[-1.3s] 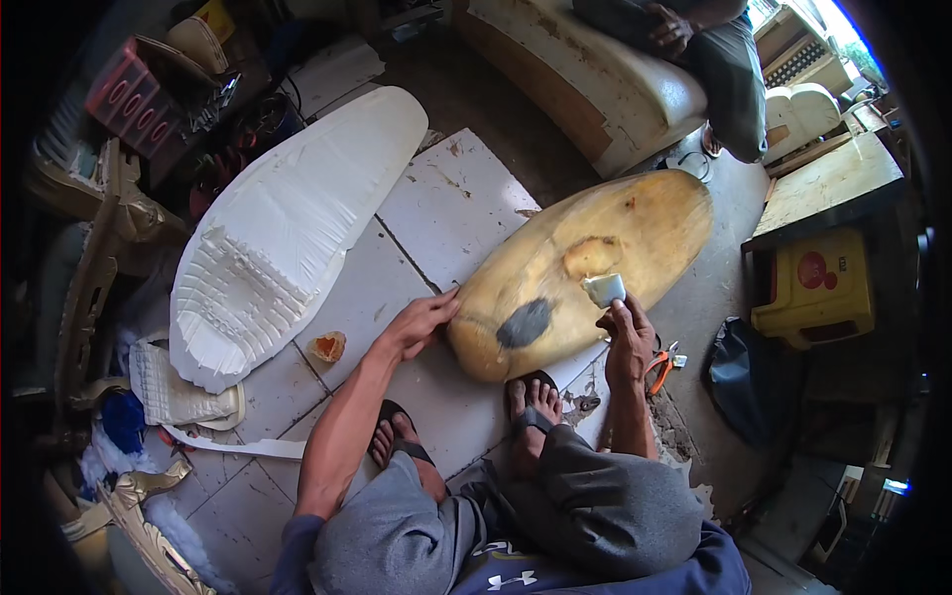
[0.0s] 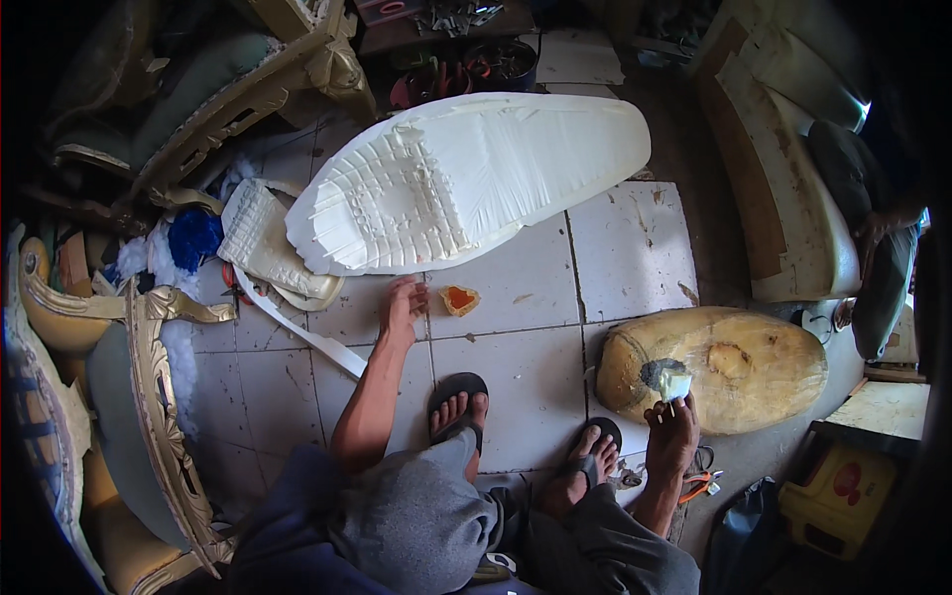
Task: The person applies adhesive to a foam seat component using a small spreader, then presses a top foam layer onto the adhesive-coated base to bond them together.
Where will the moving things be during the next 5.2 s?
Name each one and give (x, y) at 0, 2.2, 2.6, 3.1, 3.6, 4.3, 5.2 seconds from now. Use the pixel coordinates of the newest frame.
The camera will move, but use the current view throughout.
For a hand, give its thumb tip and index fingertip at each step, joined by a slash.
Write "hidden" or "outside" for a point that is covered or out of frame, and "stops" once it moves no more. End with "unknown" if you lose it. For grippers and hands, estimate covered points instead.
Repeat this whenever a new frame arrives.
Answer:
white foam seat cover: (469, 176) (469, 176) (469, 176) (477, 174) (479, 253) (499, 280) (499, 280)
small cup of amber glue: (460, 300) (498, 310) (585, 362) (642, 354) (642, 351) (473, 319) (467, 293)
small white spreader: (674, 387) (596, 386) (622, 381) (672, 380) (670, 374) (552, 319) (569, 298)
left hand: (413, 284)/(412, 276) (501, 326)/(488, 287) (580, 393)/(589, 332) (425, 264)/(450, 220) (427, 354)/(460, 316) (484, 349)/(479, 301) (463, 316)/(460, 272)
right hand: (681, 401)/(679, 382) (611, 394)/(603, 382) (632, 385)/(611, 366) (675, 383)/(640, 337) (674, 381)/(645, 339) (569, 322)/(536, 305) (582, 303)/(580, 295)

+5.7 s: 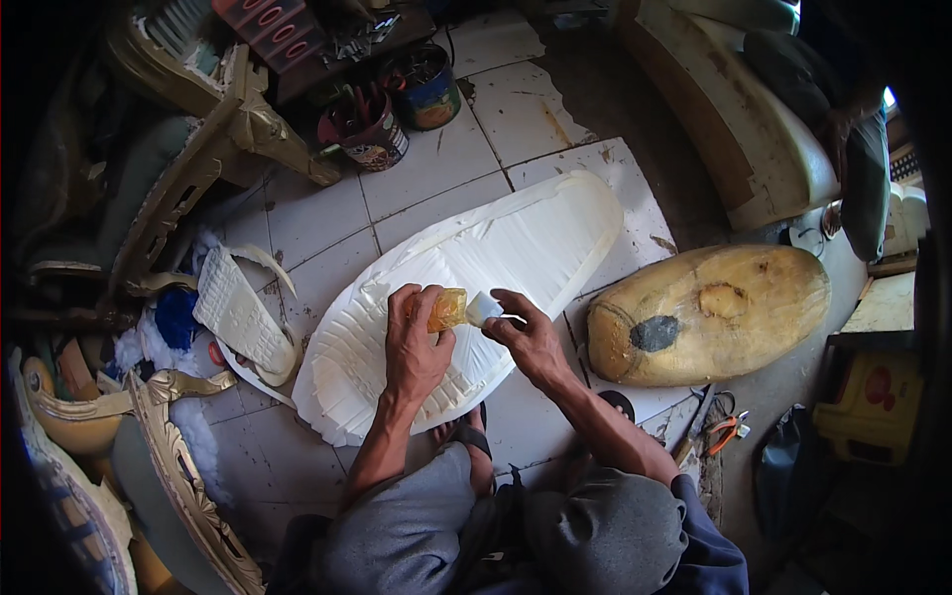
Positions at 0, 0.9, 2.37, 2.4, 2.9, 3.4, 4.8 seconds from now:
small cup of amber glue: (446, 308) (451, 313) (427, 311) (429, 313) (431, 319) (417, 319) (432, 318)
small white spreader: (483, 309) (488, 301) (532, 254) (540, 243) (573, 197) (573, 219) (467, 294)
left hand: (445, 332)/(439, 289) (455, 337)/(449, 293) (444, 327)/(415, 292) (444, 328)/(415, 293) (450, 335)/(423, 300) (446, 331)/(417, 298) (452, 335)/(425, 297)
right hand: (492, 317)/(493, 294) (494, 313)/(496, 294) (540, 263)/(529, 256) (547, 251)/(540, 244) (591, 198)/(587, 192) (606, 217)/(595, 205) (479, 299)/(477, 289)

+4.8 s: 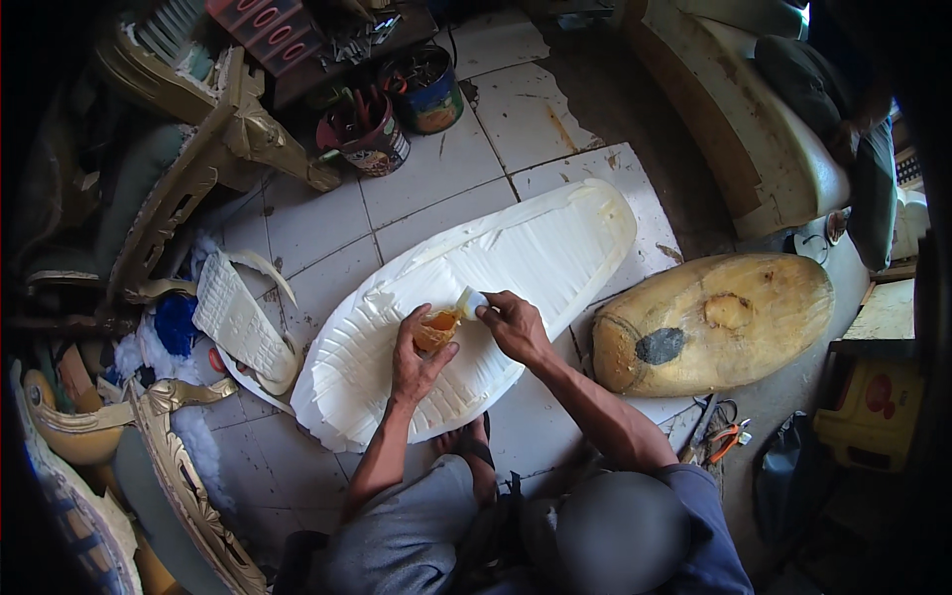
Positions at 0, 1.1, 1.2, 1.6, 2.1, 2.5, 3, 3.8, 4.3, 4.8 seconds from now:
small cup of amber glue: (436, 329) (453, 323) (449, 324) (443, 323) (429, 325) (419, 315) (410, 301) (405, 303) (423, 310) (465, 316)
small white spreader: (472, 303) (479, 315) (481, 318) (620, 203) (621, 250) (629, 237) (593, 266) (574, 268) (520, 354) (506, 308)
left hand: (456, 346)/(429, 306) (463, 345)/(445, 294) (461, 343)/(439, 292) (453, 343)/(423, 299) (445, 340)/(412, 303) (443, 325)/(407, 295) (437, 305)/(411, 287) (433, 310)/(405, 289) (447, 321)/(415, 292) (463, 337)/(474, 299)
right hand: (484, 309)/(481, 299) (489, 318)/(485, 306) (490, 323)/(482, 313) (621, 215)/(616, 201) (633, 257)/(617, 245) (642, 248)/(634, 240) (609, 276)/(603, 268) (589, 289)/(577, 277) (529, 355)/(524, 355) (515, 319)/(518, 305)

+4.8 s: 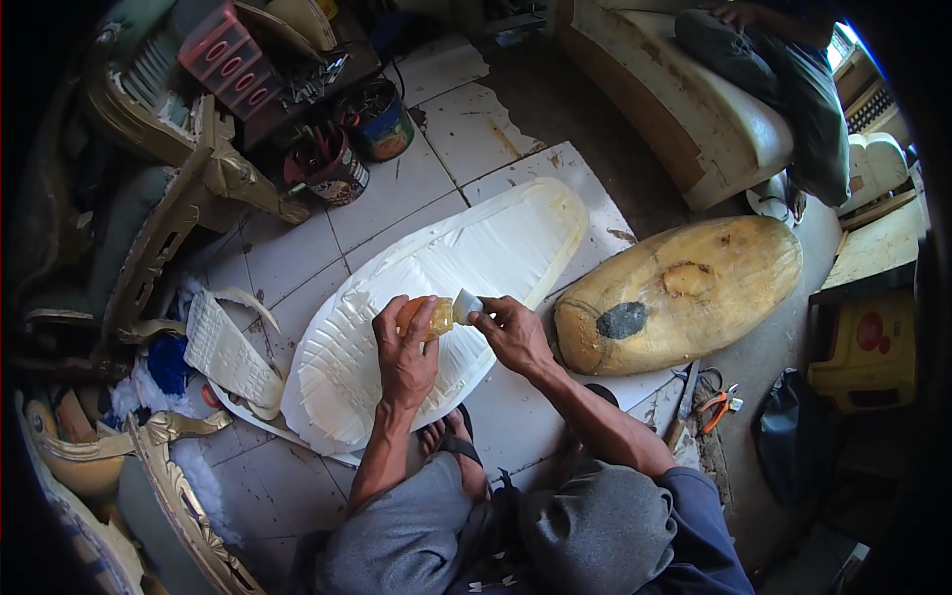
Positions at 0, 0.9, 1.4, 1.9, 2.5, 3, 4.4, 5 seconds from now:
small cup of amber glue: (427, 317) (428, 320) (406, 326) (394, 326) (390, 327) hidden (418, 322) (418, 329)
small white spreader: (466, 306) (463, 308) (468, 284) (456, 262) (491, 244) (517, 241) (450, 310) (444, 341)
left hand: (430, 339)/(432, 299) (433, 341)/(428, 300) (424, 342)/(396, 305) (421, 336)/(388, 306) (408, 339)/(375, 313) unknown
right hand: (474, 314)/(477, 303) (474, 317)/(470, 304) (480, 285)/(475, 272) (485, 256)/(477, 249) (502, 256)/(491, 248) (535, 251)/(524, 240) (459, 316)/(461, 307) (457, 342)/(447, 331)

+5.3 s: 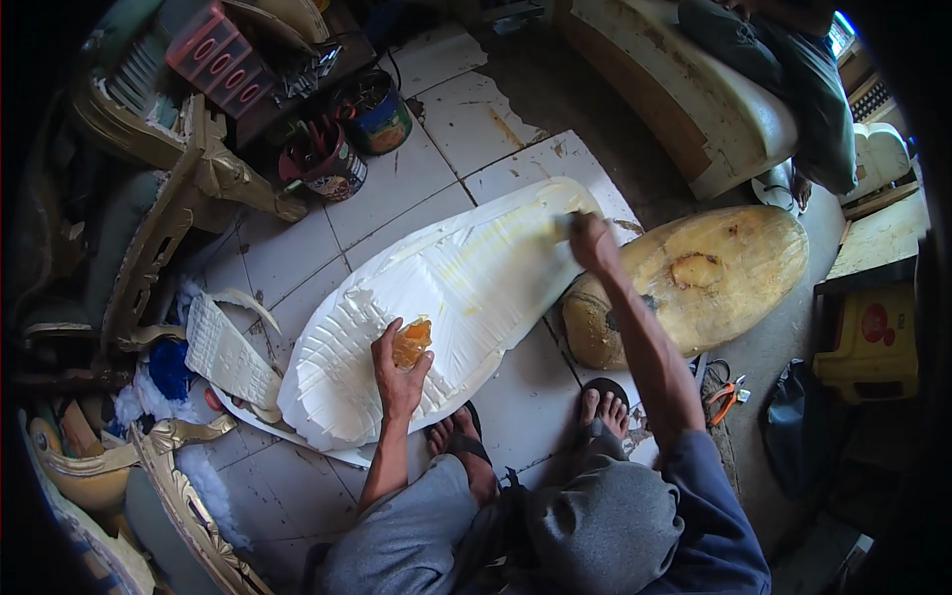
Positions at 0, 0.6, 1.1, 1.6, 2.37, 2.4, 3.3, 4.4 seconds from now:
small cup of amber glue: (411, 341) (400, 340) (393, 338) (395, 311) (398, 314) (397, 315) (384, 307) (394, 293)
small white spreader: (564, 225) (565, 243) (491, 384) (515, 243) (483, 344) (485, 321) (475, 354) (576, 277)
left hand: (427, 356)/(398, 319) (421, 352)/(387, 323) (417, 345)/(383, 320) (419, 317)/(395, 299) (424, 322)/(399, 305) (422, 323)/(397, 305) (403, 320)/(374, 296) (408, 318)/(383, 272)
right hand: (568, 237)/(562, 228) (564, 262)/(558, 253) (497, 383)/(495, 374) (529, 254)/(521, 240) (500, 352)/(487, 347) (505, 331)/(493, 323) (480, 357)/(475, 350) (593, 279)/(571, 266)

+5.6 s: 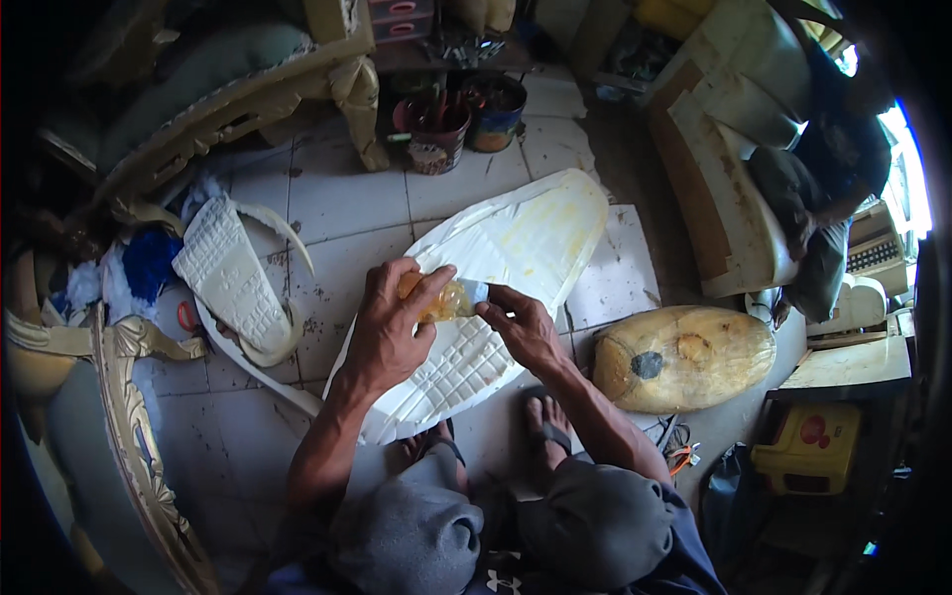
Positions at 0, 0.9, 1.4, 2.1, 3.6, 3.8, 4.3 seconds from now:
small cup of amber glue: (436, 297) (433, 306) (370, 286) (386, 319) (378, 308) stops
small white spreader: (472, 295) (462, 306) (516, 217) (539, 189) (474, 263) (472, 296) (445, 371)
left hand: (424, 323)/(450, 269) (431, 331)/(430, 272) (388, 300)/(367, 267) (400, 335)/(378, 296) (397, 321)/(378, 286) stops
right hand: (479, 308)/(481, 294) (473, 312)/(469, 296) (528, 219)/(519, 214) (548, 186)/(539, 180) (492, 280)/(483, 270) (492, 305)/(483, 291) (465, 366)/(455, 357)

